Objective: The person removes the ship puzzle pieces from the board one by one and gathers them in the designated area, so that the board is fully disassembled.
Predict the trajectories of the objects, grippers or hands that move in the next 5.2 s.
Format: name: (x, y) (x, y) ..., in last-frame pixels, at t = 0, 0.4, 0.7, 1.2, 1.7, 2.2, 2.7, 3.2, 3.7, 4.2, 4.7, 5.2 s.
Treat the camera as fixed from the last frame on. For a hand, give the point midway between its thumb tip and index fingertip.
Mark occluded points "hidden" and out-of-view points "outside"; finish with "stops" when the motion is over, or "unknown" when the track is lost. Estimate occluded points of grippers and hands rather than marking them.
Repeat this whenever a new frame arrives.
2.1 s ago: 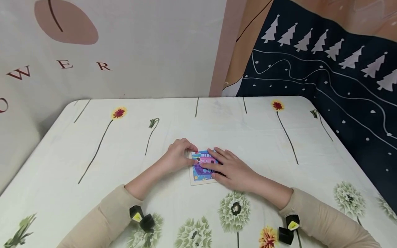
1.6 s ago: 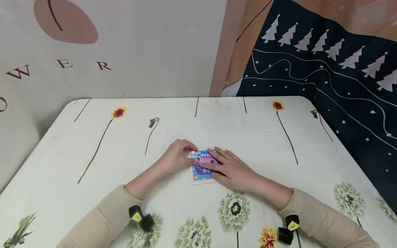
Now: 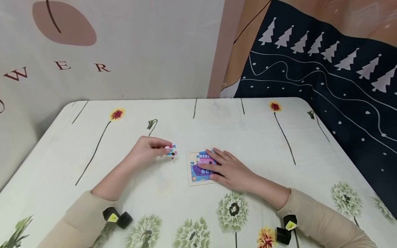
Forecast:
puzzle corner piece with striped sky and small figure: (171, 151) (155, 151) (146, 150) (133, 152) (129, 153) stops
left hand: (165, 148) (149, 148) (140, 147) (127, 149) (122, 151) (123, 153) (123, 153) (122, 153) (122, 151) (144, 146) (174, 148) (189, 152)

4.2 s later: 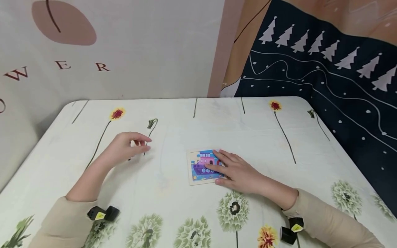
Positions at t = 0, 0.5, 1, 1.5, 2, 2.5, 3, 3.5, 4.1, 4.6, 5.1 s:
blue and pink puzzle piece with cabin windows: (205, 155) (205, 155) (205, 155) (205, 155) (205, 155) (205, 154) (205, 154) (205, 154) (205, 153) (205, 151) (197, 149)
left hand: (144, 146) (174, 147) (189, 151) (194, 156) (194, 157) (195, 158) (197, 156) (197, 155) (197, 153) (197, 150) (189, 148)

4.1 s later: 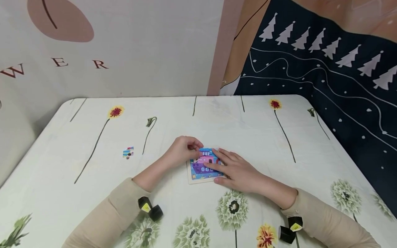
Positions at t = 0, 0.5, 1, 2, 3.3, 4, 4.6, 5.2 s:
blue and pink puzzle piece with cabin windows: (205, 152) (204, 150) (196, 148) (157, 147) (146, 148) stops
left hand: (196, 152) (196, 149) (188, 147) (148, 146) (137, 148) (137, 149) (137, 149) (155, 141)

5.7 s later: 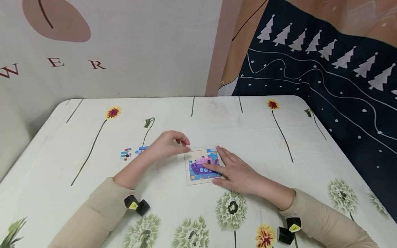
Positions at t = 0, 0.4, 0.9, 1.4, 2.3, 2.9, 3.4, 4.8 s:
light blue puzzle corner piece with sky: (212, 153) (212, 153) (212, 153) (212, 153) (212, 152) (212, 152) (208, 150) (166, 147)
left hand: (184, 148) (198, 153) (203, 156) (203, 157) (205, 154) (205, 149) (200, 147) (159, 144)

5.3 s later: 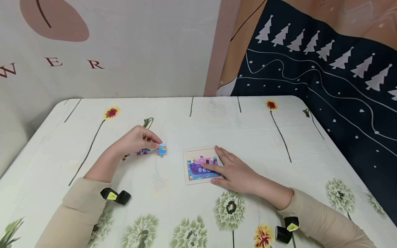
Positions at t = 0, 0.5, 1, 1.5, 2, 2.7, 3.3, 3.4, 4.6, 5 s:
left hand: (154, 146) (154, 146) (154, 146) (153, 146) (154, 145) (168, 146) (182, 160) (184, 162) stops

